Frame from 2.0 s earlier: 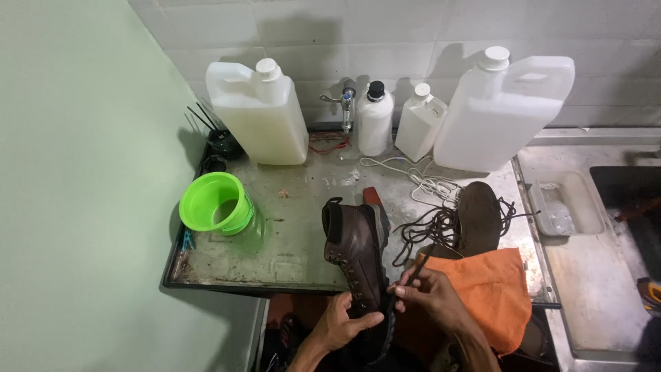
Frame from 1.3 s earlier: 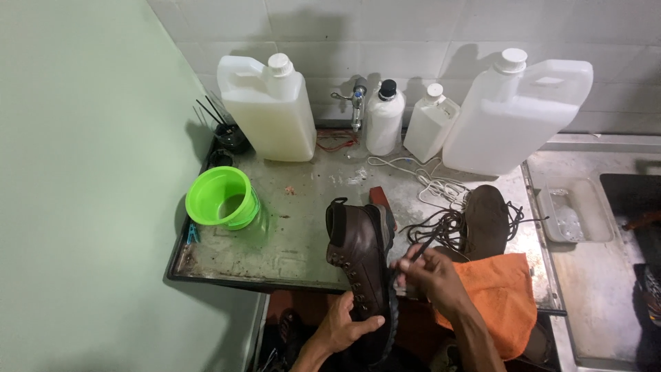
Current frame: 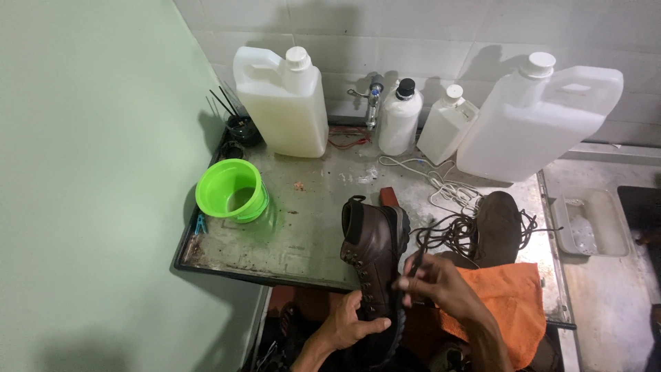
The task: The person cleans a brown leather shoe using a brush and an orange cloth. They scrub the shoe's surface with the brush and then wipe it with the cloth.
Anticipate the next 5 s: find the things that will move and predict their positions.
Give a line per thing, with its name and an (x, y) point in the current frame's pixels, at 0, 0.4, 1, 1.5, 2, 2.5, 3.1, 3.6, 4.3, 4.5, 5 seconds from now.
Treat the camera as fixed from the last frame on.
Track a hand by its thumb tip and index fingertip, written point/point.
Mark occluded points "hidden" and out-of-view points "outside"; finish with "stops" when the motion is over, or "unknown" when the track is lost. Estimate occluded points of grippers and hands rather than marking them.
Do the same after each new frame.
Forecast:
thin black-handled brush: (416, 265) (419, 259) (426, 253) (442, 238) (431, 257) (426, 270) (431, 257) (436, 253) (424, 271) (437, 251) (426, 264)
left hand: (388, 320)/(384, 300) (392, 320)/(389, 297) (394, 324)/(365, 314) (393, 323)/(372, 316) (393, 324)/(388, 308) (394, 326)/(384, 316) (393, 324)/(375, 318) (393, 326)/(387, 312) (395, 327)/(393, 306) (393, 325)/(388, 310) (392, 325)/(379, 318)
right hand: (399, 284)/(404, 276) (400, 276)/(408, 269) (407, 275)/(411, 270) (419, 245)/(427, 244) (411, 269)/(419, 266) (406, 290)/(415, 282) (414, 270)/(420, 265) (417, 262)/(422, 260) (405, 290)/(416, 287) (417, 259)/(423, 259) (412, 273)/(416, 272)

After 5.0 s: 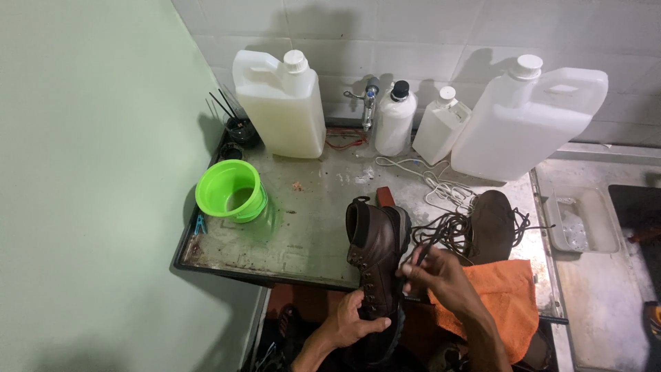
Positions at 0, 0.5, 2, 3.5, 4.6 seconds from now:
thin black-handled brush: (420, 259) (442, 238) (436, 246) (408, 260) (427, 250)
right hand: (407, 269)/(411, 267) (419, 243)/(426, 245) (419, 251)/(422, 253) (398, 258)/(402, 258) (413, 246)/(418, 248)

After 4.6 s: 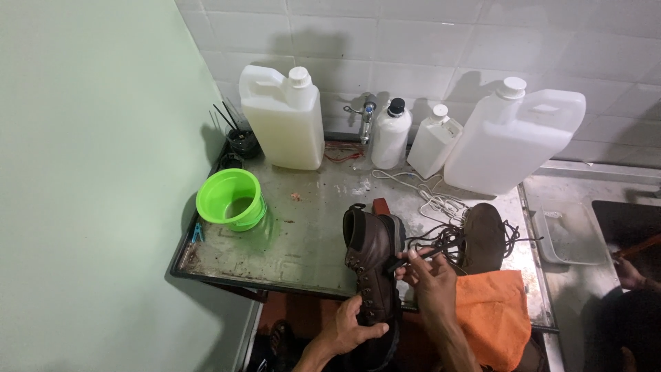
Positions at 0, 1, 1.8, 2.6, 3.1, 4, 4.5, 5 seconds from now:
thin black-handled brush: (423, 256) (419, 264) (414, 272) (407, 270) (406, 271) (399, 273) (419, 261) (412, 265)
left hand: (386, 324)/(373, 314) (385, 323)/(384, 302) (385, 326)/(374, 276) (362, 276)/(352, 302) (366, 277)/(354, 302) (367, 275)/(373, 284) (369, 281)/(373, 291) (370, 283)/(370, 267)
right hand: (410, 253)/(414, 255) (401, 270)/(405, 271) (393, 281)/(399, 275) (393, 271)/(400, 269) (392, 273)/(399, 272) (377, 283)/(387, 277) (406, 260)/(414, 261) (391, 274)/(395, 272)

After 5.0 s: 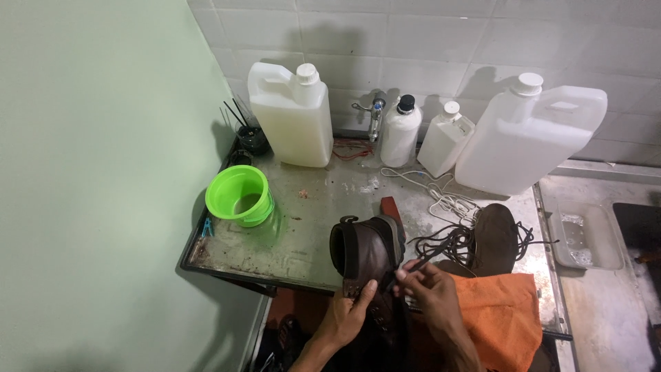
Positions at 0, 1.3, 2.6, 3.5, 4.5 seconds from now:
thin black-handled brush: (417, 266) (420, 269) (412, 265) (409, 279) (428, 281)
right hand: (396, 274)/(401, 272) (401, 275)/(407, 274) (393, 280)/(399, 278) (394, 292)/(403, 282) (402, 283)/(414, 283)

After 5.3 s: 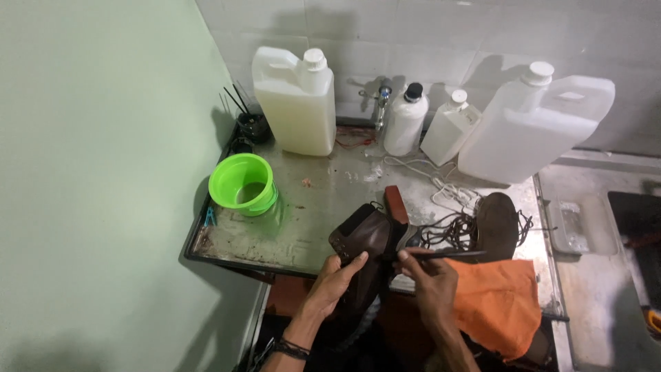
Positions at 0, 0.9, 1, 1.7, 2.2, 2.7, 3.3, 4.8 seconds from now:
thin black-handled brush: (434, 255) (394, 255) (398, 250) (402, 250) (398, 244) (400, 246) (399, 248) (408, 237)
left hand: (368, 254)/(374, 250) (365, 254)/(355, 246) (367, 254)/(355, 245) (377, 284)/(358, 234) (371, 278)/(366, 240) (373, 277)/(368, 238) (374, 276)/(369, 237) (372, 281)/(360, 238)
right hand: (402, 253)/(403, 252) (376, 279)/(383, 274) (381, 273)/(381, 266) (385, 275)/(386, 271) (382, 267)/(380, 255) (383, 268)/(380, 253) (383, 272)/(379, 258) (387, 256)/(388, 248)

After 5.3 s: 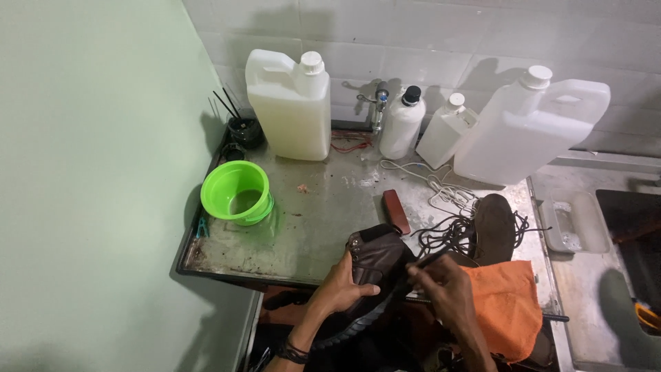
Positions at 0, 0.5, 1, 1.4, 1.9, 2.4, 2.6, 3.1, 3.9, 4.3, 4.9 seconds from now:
thin black-handled brush: (427, 261) (426, 261) (449, 247) (434, 253) (446, 251) (445, 255) (442, 261) (438, 261) (446, 274) (420, 295) (421, 294)
right hand: (410, 272)/(418, 272) (411, 268)/(417, 268) (424, 256)/(436, 261) (412, 264)/(419, 261) (425, 256)/(433, 261) (430, 255)/(436, 255) (427, 263)/(433, 266) (418, 267)/(422, 266) (414, 280)/(419, 278) (388, 305)/(393, 302) (389, 306)/(392, 303)

